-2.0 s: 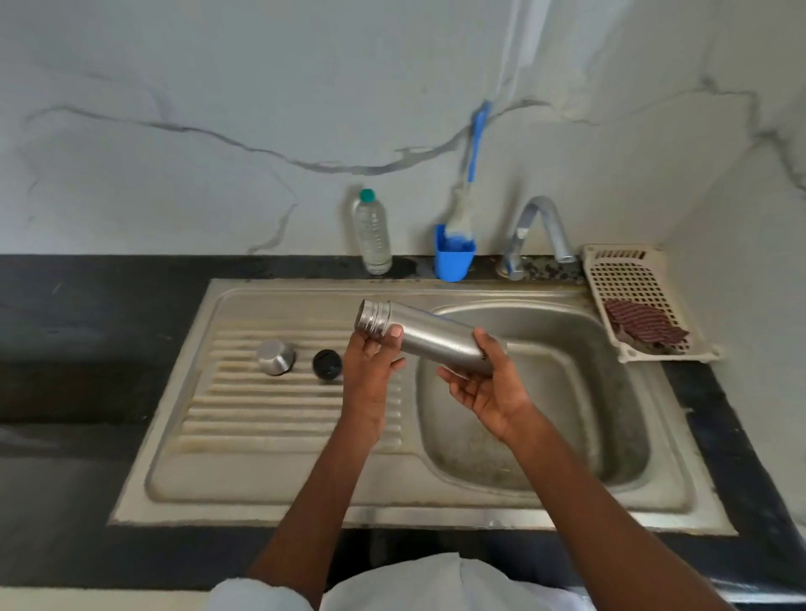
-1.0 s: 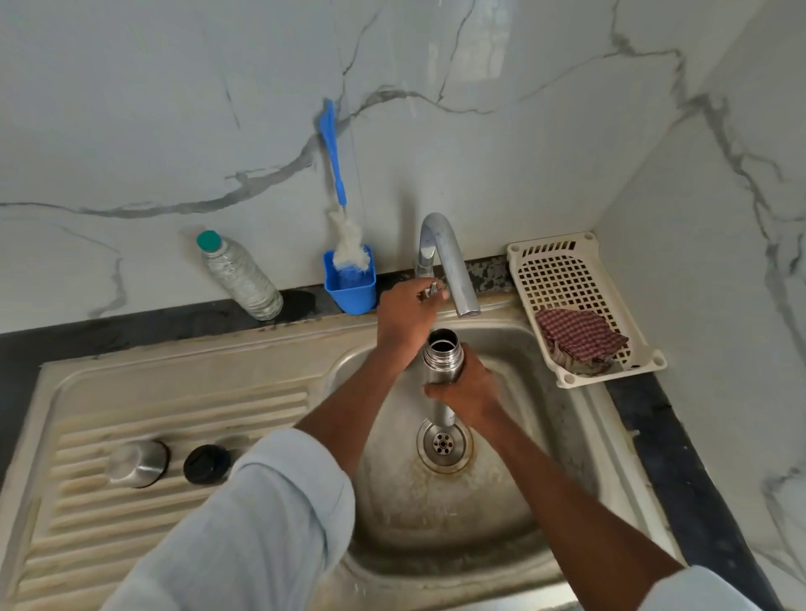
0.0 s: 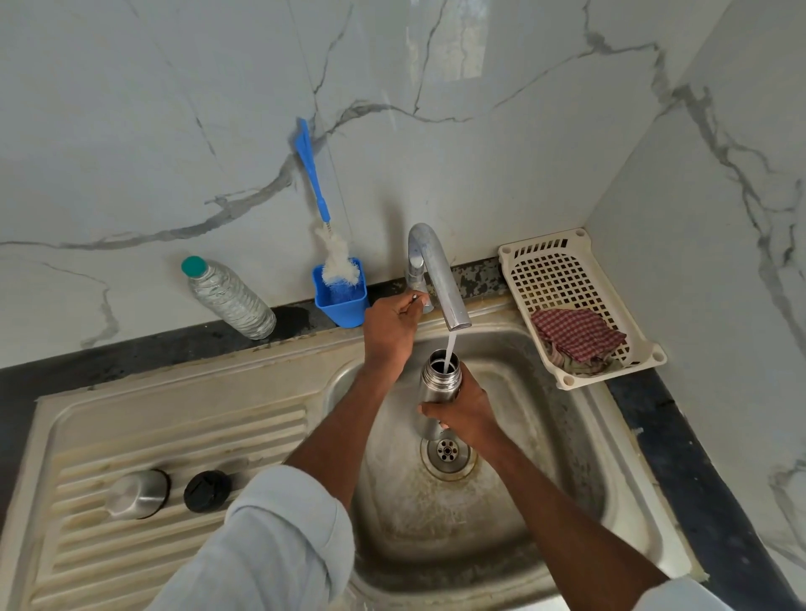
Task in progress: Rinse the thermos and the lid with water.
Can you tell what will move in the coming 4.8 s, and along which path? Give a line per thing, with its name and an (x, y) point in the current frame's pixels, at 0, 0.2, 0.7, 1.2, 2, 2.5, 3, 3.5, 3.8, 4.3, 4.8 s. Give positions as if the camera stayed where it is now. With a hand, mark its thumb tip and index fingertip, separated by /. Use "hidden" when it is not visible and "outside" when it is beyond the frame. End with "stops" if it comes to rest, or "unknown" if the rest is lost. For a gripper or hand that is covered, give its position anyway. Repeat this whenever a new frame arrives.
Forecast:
stainless steel thermos: (440, 392) (437, 390) (442, 396) (441, 396) (442, 417) (437, 359) (465, 364) (450, 440) (464, 440) (443, 386) (437, 397)
chrome faucet lever: (414, 296) (415, 296) (415, 278) stops
left hand: (418, 302)/(424, 296) (419, 300)/(424, 294) (346, 428)/(325, 399) (349, 434)/(311, 398) (346, 431)/(312, 400) stops
right hand: (420, 412)/(435, 374) (418, 413)/(430, 372) (438, 425)/(436, 380) (442, 425)/(435, 379) (453, 382)/(443, 404) (456, 355)/(418, 374) (469, 359)/(433, 372) (434, 418)/(442, 401) (446, 428)/(460, 400) (441, 419)/(438, 378) (435, 419)/(434, 382)

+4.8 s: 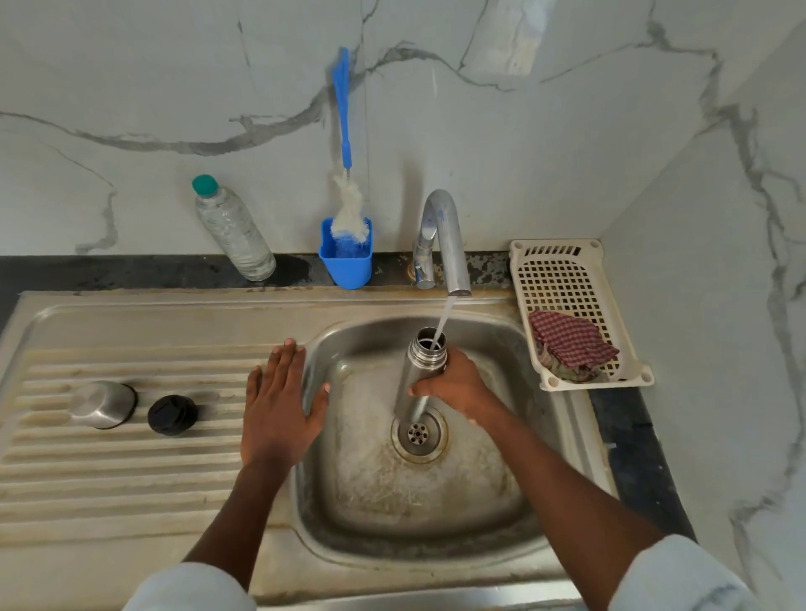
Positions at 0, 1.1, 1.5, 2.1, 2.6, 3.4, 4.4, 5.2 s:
stainless steel thermos: (419, 374) (421, 350) (450, 331) (418, 344) (422, 414) (420, 361) (404, 390) (414, 344)
right hand: (414, 395)/(420, 358) (443, 338)/(410, 356) (452, 337)/(417, 327) (442, 331)/(410, 345) (415, 389)/(427, 372) (415, 390)/(424, 349) (432, 362)/(414, 380) (454, 330)/(430, 350)

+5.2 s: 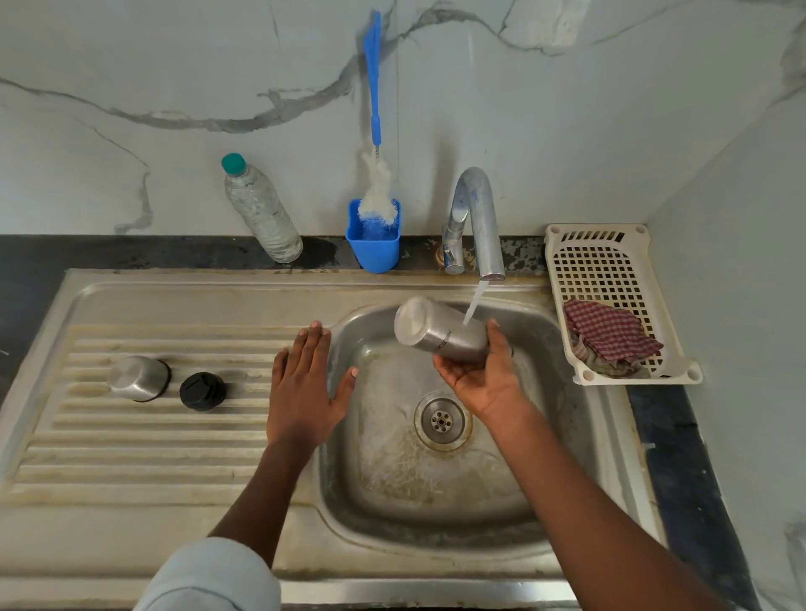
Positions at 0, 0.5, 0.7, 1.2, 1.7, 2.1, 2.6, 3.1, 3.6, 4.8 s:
stainless steel thermos: (441, 331) (486, 316) (465, 331) (474, 322) (483, 367) (461, 398) (440, 361) (461, 400) (465, 414) (400, 395)
left hand: (350, 366)/(320, 330) (350, 366)/(321, 331) (350, 367)/(321, 331) (350, 366)/(320, 330) (349, 367)/(320, 331) (350, 368)/(321, 331) (350, 368)/(321, 331) (389, 328)/(386, 309) (454, 237)/(462, 241) (446, 434)/(390, 369)
right hand: (483, 318)/(457, 338) (485, 320)/(446, 323) (474, 325)/(434, 337) (479, 323)/(440, 333) (464, 328)/(433, 346) (445, 390)/(460, 344) (433, 387)/(440, 330) (465, 419)/(472, 367) (500, 372)/(469, 392) (470, 402)/(458, 440)

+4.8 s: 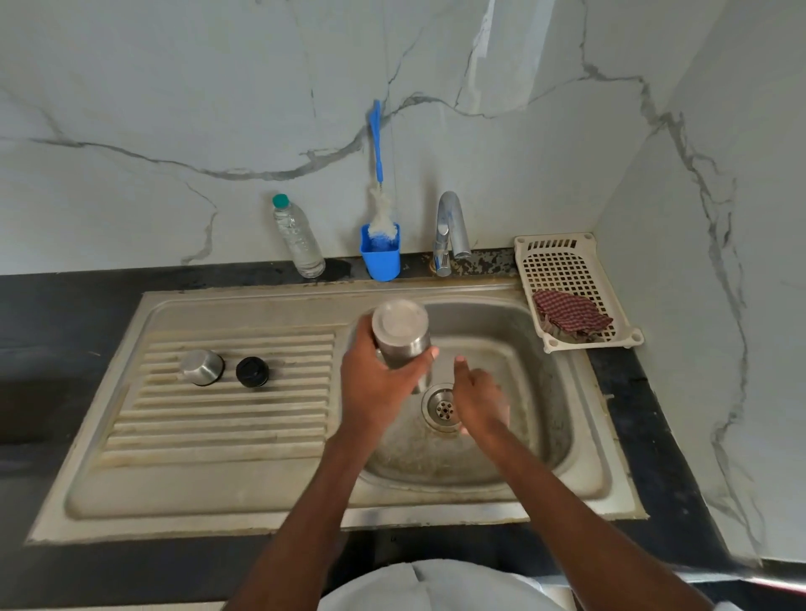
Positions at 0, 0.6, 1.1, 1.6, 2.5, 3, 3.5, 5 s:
stainless steel thermos: (404, 343) (336, 340) (108, 347) (111, 353) (111, 351) (114, 371) stops
steel cup lid with black lining: (201, 368) (201, 368) (201, 368) (199, 369) (215, 369) (200, 349) (374, 338) (450, 333)
left hand: (436, 355)/(396, 316) (357, 332)/(309, 315) (92, 331)/(39, 328) (91, 348)/(37, 336) (89, 347)/(29, 331) (32, 370)/outside (290, 354)/(289, 342) (439, 263)/(446, 270)
right hand: (459, 359)/(453, 395) (405, 397)/(406, 367) (238, 397)/(233, 357) (175, 388)/(166, 357) (195, 387)/(182, 363) (168, 362)/(165, 330) (354, 332)/(363, 337) (438, 341)/(457, 314)

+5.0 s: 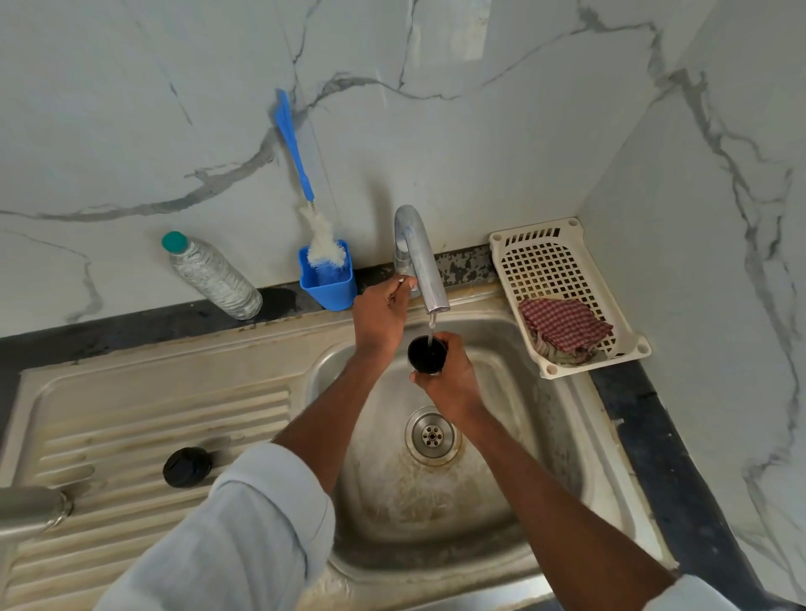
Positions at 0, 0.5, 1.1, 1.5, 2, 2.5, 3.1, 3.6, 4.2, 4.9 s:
steel cup lid with black lining: (427, 355) (425, 368) (431, 372) (441, 353) (430, 353) (412, 367) (419, 369) (416, 355) (409, 371) (412, 380)
left hand: (404, 287)/(414, 295) (396, 308)/(382, 288) (314, 431)/(295, 394) (313, 430)/(295, 394) (311, 430)/(294, 394) (312, 431)/(295, 393) (309, 431)/(286, 395) stops
right hand: (415, 379)/(434, 342) (421, 388)/(435, 352) (419, 403)/(426, 364) (439, 337)/(421, 362) (437, 336)/(411, 355) (426, 348)/(398, 362) (419, 361)/(420, 357) (425, 345)/(398, 359) (418, 353)/(406, 366) (406, 385)/(415, 359)

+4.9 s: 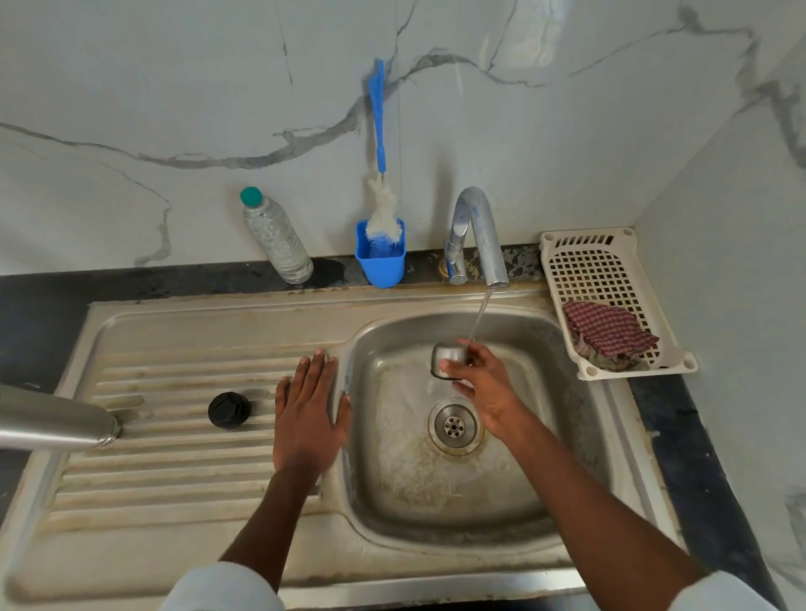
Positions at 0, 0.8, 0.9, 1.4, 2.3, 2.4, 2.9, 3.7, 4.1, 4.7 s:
steel cup lid with black lining: (450, 362) (460, 336) (460, 337) (475, 336) (462, 318) (464, 326) (472, 341) (437, 434) (319, 436) (133, 432)
left hand: (343, 396)/(327, 358) (344, 397)/(327, 359) (344, 397)/(327, 359) (344, 396)/(327, 358) (397, 286)/(410, 281) (409, 266)/(427, 268) (449, 228)/(467, 246) (322, 449)/(327, 423) (180, 504)/(187, 470) (114, 512)/(95, 471)
right hand: (442, 367)/(453, 344) (451, 363)/(460, 319) (455, 356)/(464, 318) (486, 325)/(457, 329) (465, 320)/(456, 310) (464, 325)/(460, 313) (469, 352)/(473, 320) (413, 434)/(439, 409) (300, 456)/(324, 409) (133, 457)/(122, 411)

